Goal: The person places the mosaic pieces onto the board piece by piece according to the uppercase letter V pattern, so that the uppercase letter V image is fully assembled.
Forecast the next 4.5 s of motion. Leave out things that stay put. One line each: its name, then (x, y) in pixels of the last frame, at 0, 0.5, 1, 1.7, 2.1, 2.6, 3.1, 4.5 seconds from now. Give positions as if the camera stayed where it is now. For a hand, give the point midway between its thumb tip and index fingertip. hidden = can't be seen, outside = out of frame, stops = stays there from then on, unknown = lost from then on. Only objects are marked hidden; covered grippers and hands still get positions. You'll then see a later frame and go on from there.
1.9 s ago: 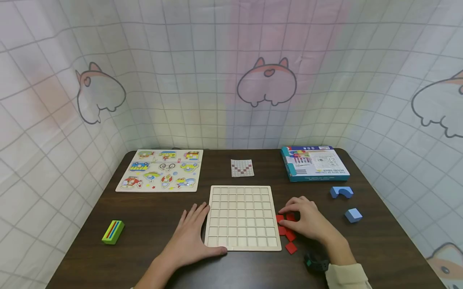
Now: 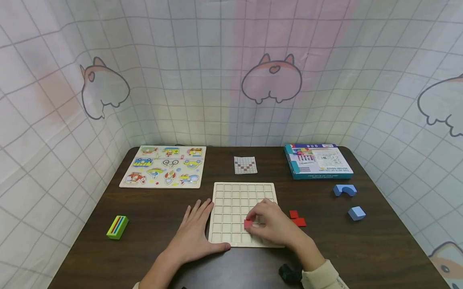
red square mosaic tile: hidden hidden hidden hidden hidden (286, 227) (287, 225) (252, 218)
right hand: (246, 222) (243, 225) (244, 225) (264, 216) (274, 217) (280, 223) (282, 222) (249, 217)

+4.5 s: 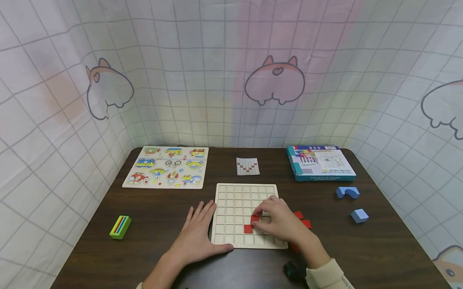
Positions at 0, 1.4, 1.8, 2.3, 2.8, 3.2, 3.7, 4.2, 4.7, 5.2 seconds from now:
red square mosaic tile: (255, 219) (239, 218) stops
right hand: (251, 218) (236, 217) (238, 215) (250, 215) (264, 215) (278, 212) (287, 212) (292, 212) (292, 212) (287, 212)

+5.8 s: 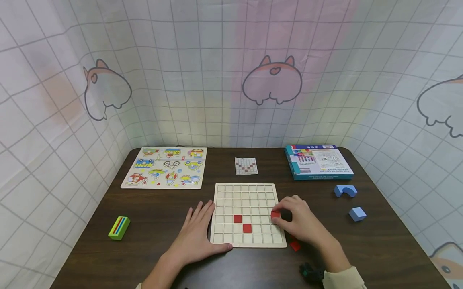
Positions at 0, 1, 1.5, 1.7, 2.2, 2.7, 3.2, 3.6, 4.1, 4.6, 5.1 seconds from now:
red square mosaic tile: (276, 214) (254, 214) (246, 214) (242, 213) (232, 212) (228, 209) stops
right hand: (269, 213) (249, 214) (242, 213) (239, 212) (229, 209) (226, 207) (226, 208) (226, 207) (230, 208) (241, 214) (253, 220)

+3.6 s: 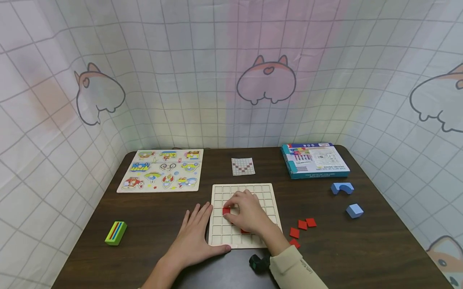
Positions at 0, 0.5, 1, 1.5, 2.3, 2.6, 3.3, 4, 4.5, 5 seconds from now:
red square mosaic tile: (294, 233) (294, 233) (294, 233) (294, 233) (294, 233) (294, 233) (298, 231) (300, 232) (289, 224) (273, 216)
right hand: (224, 208) (228, 209) (239, 215) (251, 220) (275, 229) (282, 230) (290, 228) (292, 231) (283, 222) (268, 215)

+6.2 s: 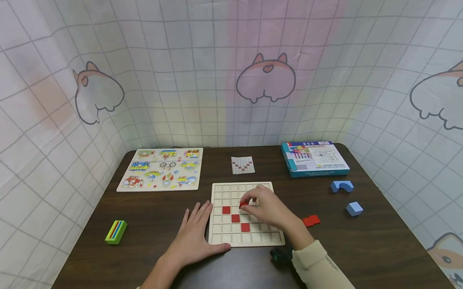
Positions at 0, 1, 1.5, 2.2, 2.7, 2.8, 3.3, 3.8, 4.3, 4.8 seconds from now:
red square mosaic tile: (244, 205) (222, 198) (218, 199) stops
right hand: (240, 204) (219, 197) (216, 197) (216, 199) (219, 199) (221, 199) (231, 205) (243, 213) (255, 220) (270, 225)

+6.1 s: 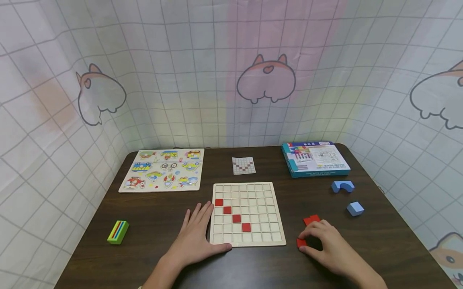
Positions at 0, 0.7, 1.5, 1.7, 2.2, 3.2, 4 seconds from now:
red square mosaic tile: (302, 242) (294, 233) (273, 219) (269, 218) (261, 218) (255, 217) (255, 218)
right hand: (295, 239) (288, 230) (269, 217) (265, 216) (257, 215) (251, 216) (260, 213)

